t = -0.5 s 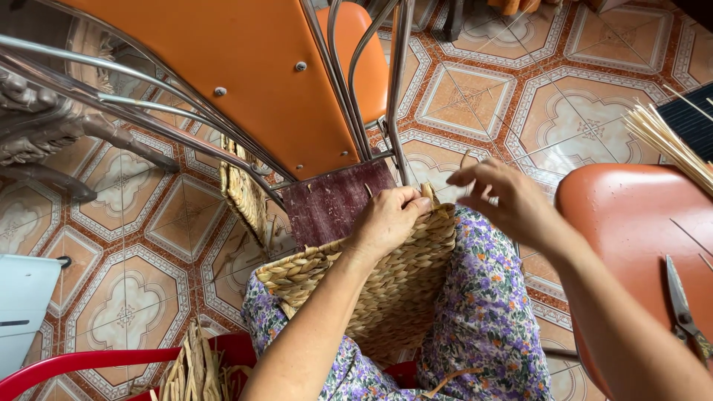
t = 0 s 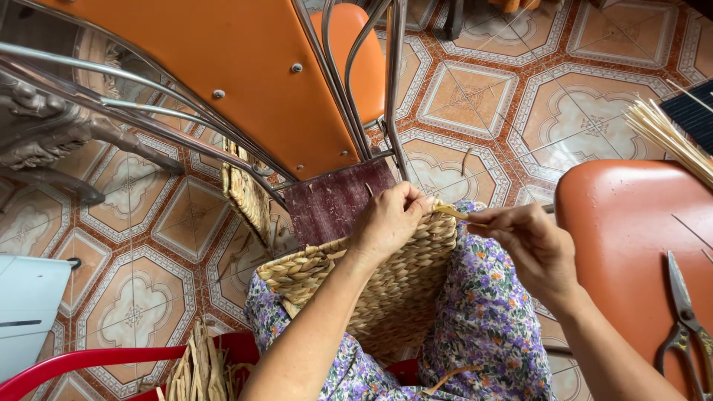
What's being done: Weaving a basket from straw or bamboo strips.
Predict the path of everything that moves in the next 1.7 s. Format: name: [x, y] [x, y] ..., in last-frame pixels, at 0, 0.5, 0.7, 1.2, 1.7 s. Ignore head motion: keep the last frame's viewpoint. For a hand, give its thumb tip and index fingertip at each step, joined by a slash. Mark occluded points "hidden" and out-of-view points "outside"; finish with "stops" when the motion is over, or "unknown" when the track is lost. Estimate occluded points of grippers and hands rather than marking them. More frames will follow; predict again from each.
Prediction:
flat straw weaving strip: [451, 212] [456, 206] [441, 183] [439, 192] [440, 194]
left hand: [432, 199]/[421, 209] [437, 214]/[440, 210] [438, 204]/[436, 210] [440, 210]/[426, 204] [438, 221]/[422, 203]
right hand: [497, 230]/[498, 226] [498, 192]/[499, 195] [450, 146]/[452, 142] [444, 181]/[436, 173] [441, 185]/[435, 186]

